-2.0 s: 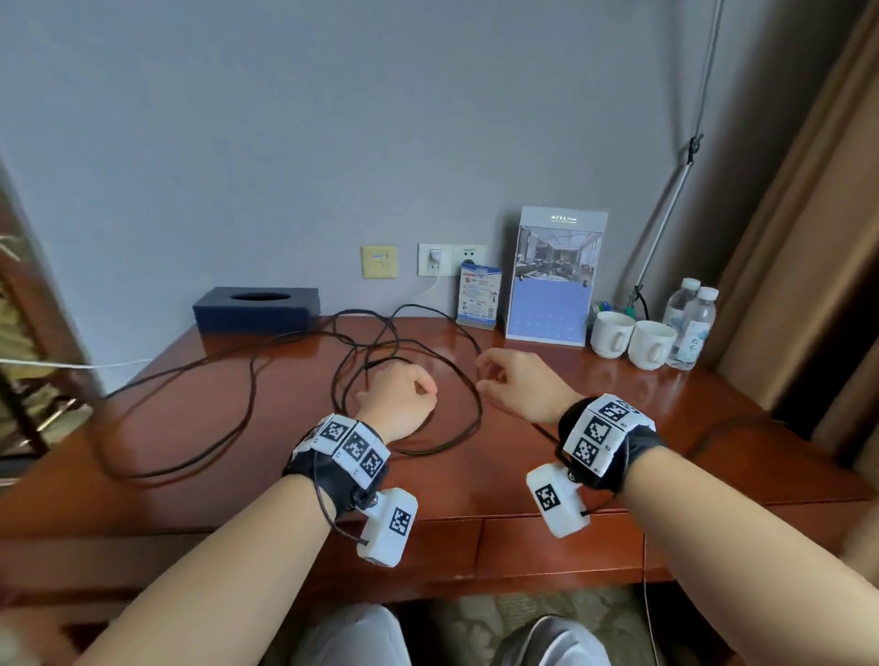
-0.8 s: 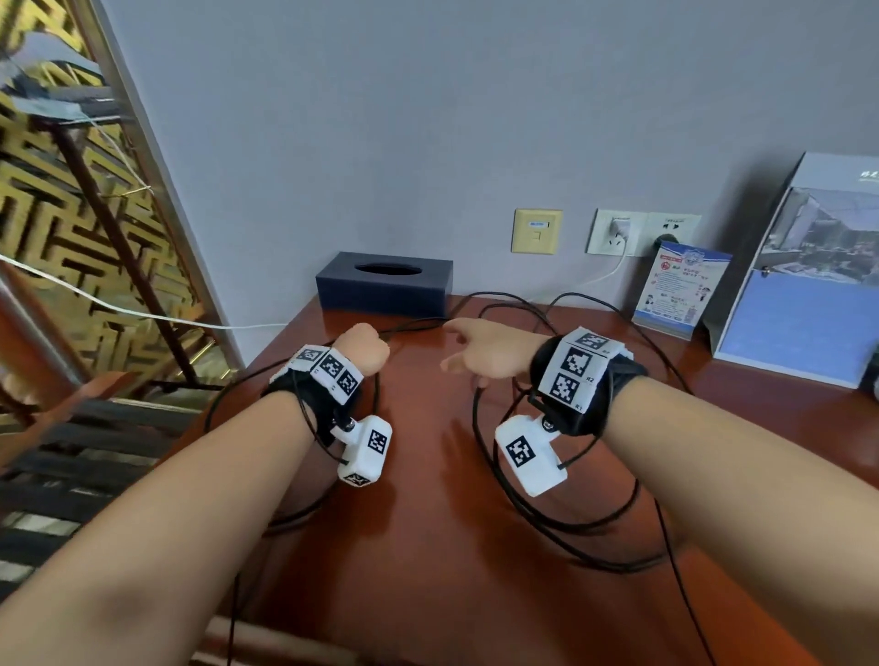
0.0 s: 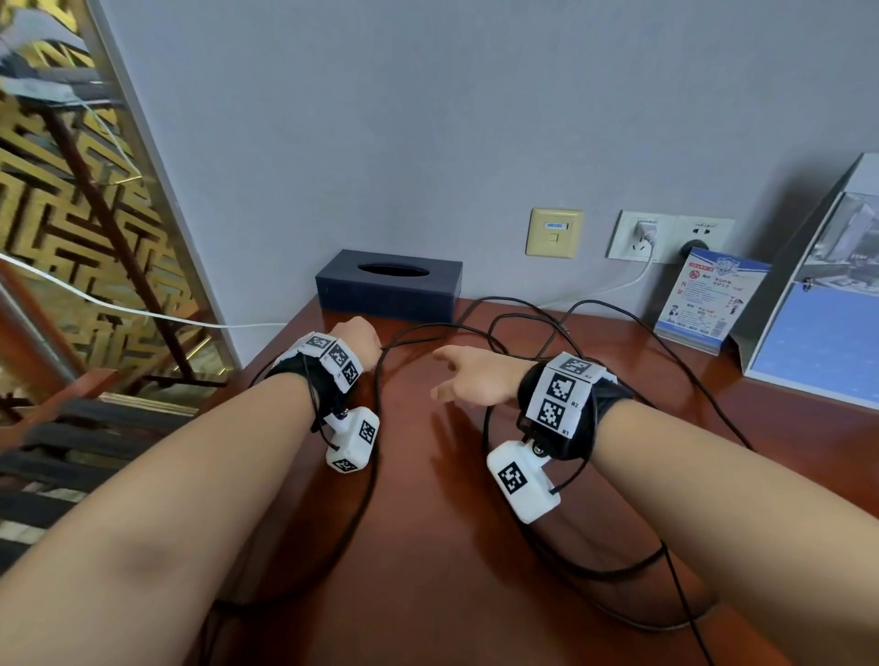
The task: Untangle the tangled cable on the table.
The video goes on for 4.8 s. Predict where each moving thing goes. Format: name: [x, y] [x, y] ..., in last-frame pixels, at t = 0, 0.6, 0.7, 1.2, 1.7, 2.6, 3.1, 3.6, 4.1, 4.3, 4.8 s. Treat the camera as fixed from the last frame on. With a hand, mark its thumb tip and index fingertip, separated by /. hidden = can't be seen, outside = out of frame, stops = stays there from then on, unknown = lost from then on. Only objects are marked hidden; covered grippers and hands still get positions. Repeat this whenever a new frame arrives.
long black cable: [460, 327] [410, 343] [400, 361] [404, 342] [431, 334] [499, 378] [517, 420] [502, 428] [440, 465] [392, 493] [362, 461]
left hand: [379, 352]/[375, 358] [367, 247]/[370, 260] [370, 241]/[372, 251] [372, 315]/[376, 319] [339, 356]/[337, 361] [445, 212]/[444, 180] [436, 103]/[484, 116] [169, 38]/[247, 64] [277, 238]/[325, 261] [268, 290]/[307, 309] [246, 341]/[252, 344]
right hand: [432, 393]/[437, 349] [416, 318]/[426, 308] [422, 279]/[421, 288] [465, 209]/[452, 204] [543, 176]/[511, 182] [505, 235]/[491, 253] [483, 324]/[477, 335] [562, 349]/[548, 359] [495, 503]/[433, 503] [435, 535]/[377, 516] [380, 472]/[372, 452]

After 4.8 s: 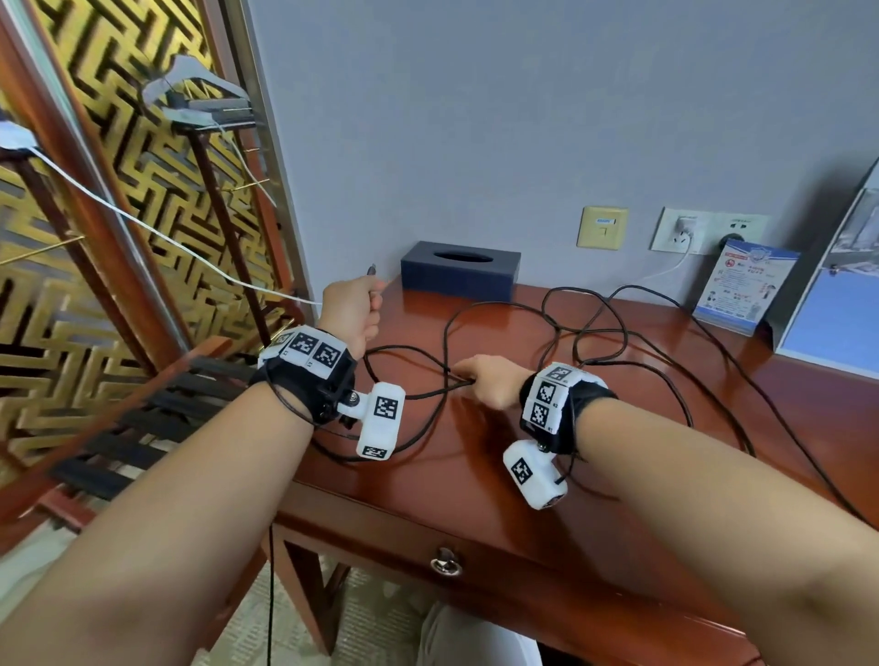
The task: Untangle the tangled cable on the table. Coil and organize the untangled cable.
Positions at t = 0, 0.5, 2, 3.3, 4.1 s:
long black cable: [446, 384] [485, 343] [516, 375] [482, 303] [484, 312]
left hand: [377, 286]/[381, 288] [349, 278]/[357, 273] [489, 287]/[494, 297] [454, 280]/[458, 280] [480, 275]/[484, 280]
right hand: [461, 389]/[453, 380] [553, 317]/[544, 324] [551, 266]/[535, 263] [521, 295]/[500, 271] [522, 320]/[483, 307]

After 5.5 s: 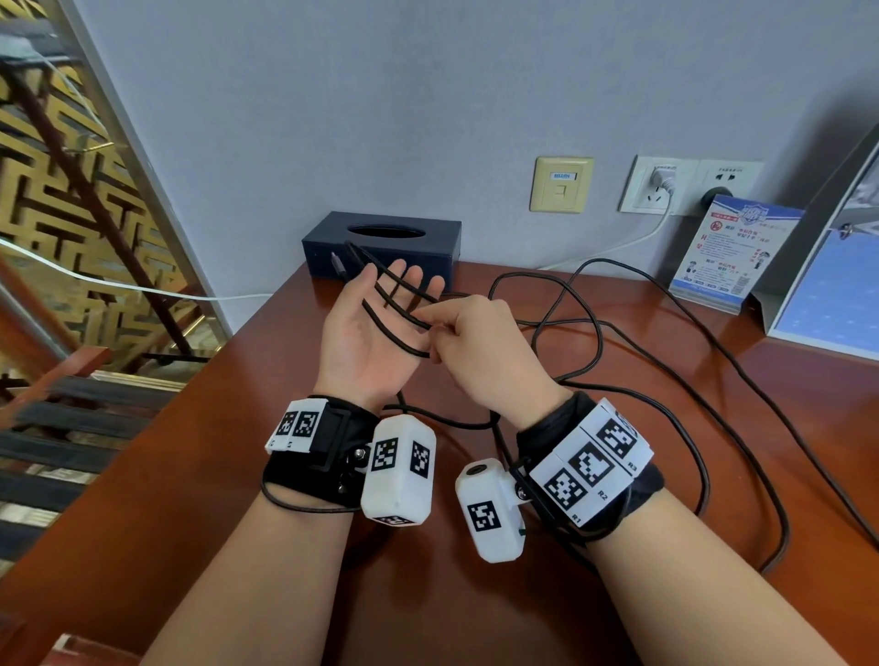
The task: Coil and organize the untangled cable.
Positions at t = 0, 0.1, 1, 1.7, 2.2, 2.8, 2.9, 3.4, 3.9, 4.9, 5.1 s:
long black cable: [396, 305] [396, 310] [287, 314] [278, 313] [316, 312] [407, 330] [411, 329] [349, 296] [323, 292] [373, 325] [380, 325]
left hand: [383, 270]/[405, 270] [399, 272]/[410, 270] [278, 301]/[257, 269] [261, 285]/[253, 262] [328, 288]/[341, 267] [427, 336]/[441, 312] [437, 341]/[455, 316] [370, 294]/[377, 263] [331, 266]/[340, 248] [372, 255]/[388, 268] [393, 270]/[400, 272]
right hand: [443, 324]/[403, 309] [438, 329]/[395, 318] [426, 327]/[407, 345] [443, 327]/[435, 342] [443, 325]/[452, 332] [462, 297]/[443, 290] [463, 300]/[447, 292] [456, 306]/[446, 311] [464, 306]/[439, 283] [423, 322]/[389, 273] [413, 330]/[378, 285]

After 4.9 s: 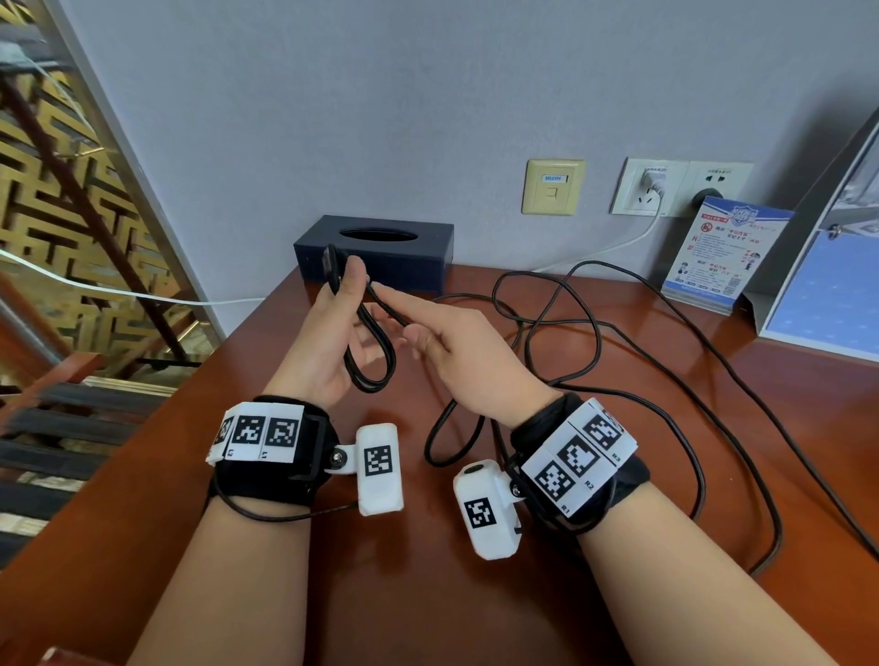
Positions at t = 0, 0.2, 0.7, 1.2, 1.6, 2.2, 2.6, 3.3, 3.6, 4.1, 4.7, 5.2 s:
long black cable: [361, 330] [368, 330] [360, 330] [293, 312] [312, 310] [356, 325] [360, 334] [297, 350] [360, 387] [459, 441] [416, 406] [356, 393]
left hand: [359, 259]/[377, 272] [381, 274]/[389, 276] [376, 296]/[380, 280] [289, 305]/[278, 272] [314, 302]/[325, 264] [357, 320]/[367, 283] [360, 330]/[365, 288] [306, 335]/[324, 280] [379, 394]/[417, 322] [496, 459]/[546, 395] [451, 441]/[467, 373] [381, 361]/[383, 343]
right hand: [412, 325]/[377, 277] [402, 334]/[365, 289] [386, 367]/[360, 321] [416, 425]/[416, 353] [461, 364]/[459, 369] [470, 315]/[477, 321] [527, 276]/[487, 278] [513, 432]/[524, 432] [516, 396]/[515, 392] [521, 367]/[524, 365] [549, 357]/[573, 367] [592, 325]/[606, 336]

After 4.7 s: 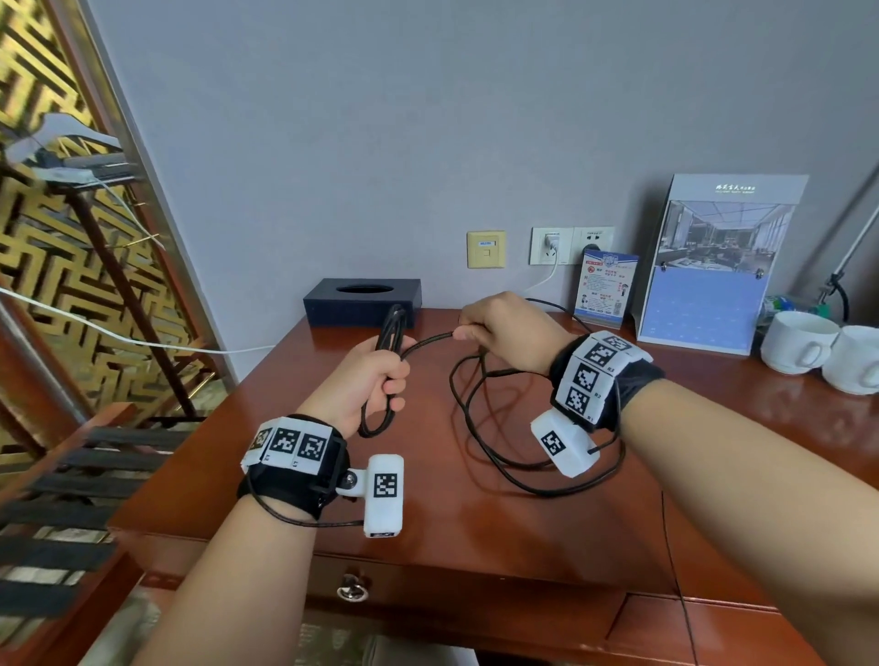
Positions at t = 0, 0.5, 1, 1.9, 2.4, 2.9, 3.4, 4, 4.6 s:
long black cable: [386, 364] [353, 365] [380, 374] [396, 387] [347, 356] [356, 333] [349, 331] [378, 352] [396, 368]
left hand: [404, 376]/[414, 347] [367, 347]/[368, 338] [386, 330]/[383, 337] [407, 354]/[413, 361] [347, 361]/[340, 323] [367, 342]/[356, 298] [363, 341]/[350, 295] [388, 358]/[389, 314] [409, 370]/[419, 332]
right hand: [455, 334]/[471, 341] [481, 319]/[494, 327] [435, 304]/[436, 316] [411, 386]/[416, 399] [441, 364]/[446, 381] [446, 296]/[451, 303] [441, 285]/[440, 283] [421, 345]/[407, 339] [428, 364]/[410, 341]

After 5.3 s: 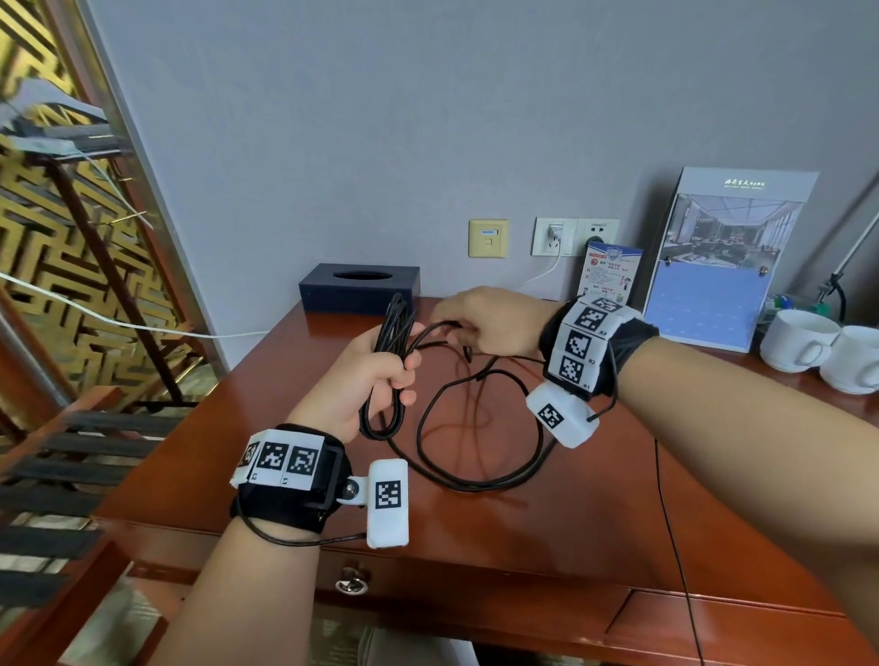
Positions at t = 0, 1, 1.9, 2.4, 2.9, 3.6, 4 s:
long black cable: [390, 363] [337, 357] [351, 353] [351, 360] [312, 355] [267, 347] [335, 358]
left hand: [406, 381]/[425, 332] [351, 341]/[331, 325] [357, 309]/[350, 308] [351, 307]/[362, 319] [320, 359]/[305, 329] [272, 354]/[265, 312] [338, 375]/[354, 323]
right hand: [451, 335]/[431, 329] [398, 294]/[390, 310] [371, 340]/[363, 339] [376, 373]/[341, 335] [365, 385]/[353, 353] [409, 373]/[413, 382] [396, 357]/[387, 367]

